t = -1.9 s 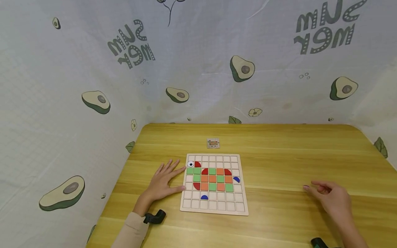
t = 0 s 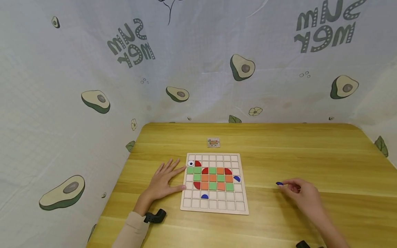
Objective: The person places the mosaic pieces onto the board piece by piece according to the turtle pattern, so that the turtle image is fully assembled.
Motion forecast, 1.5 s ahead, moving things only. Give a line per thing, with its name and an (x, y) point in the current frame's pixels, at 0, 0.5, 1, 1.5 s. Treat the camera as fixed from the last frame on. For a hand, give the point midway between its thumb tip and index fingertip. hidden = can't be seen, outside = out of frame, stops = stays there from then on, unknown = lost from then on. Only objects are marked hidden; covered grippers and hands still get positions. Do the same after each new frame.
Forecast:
blue semicircle mosaic piece: (280, 183) (237, 189) (221, 195) hidden
right hand: (289, 188) (247, 192) (228, 198) unknown

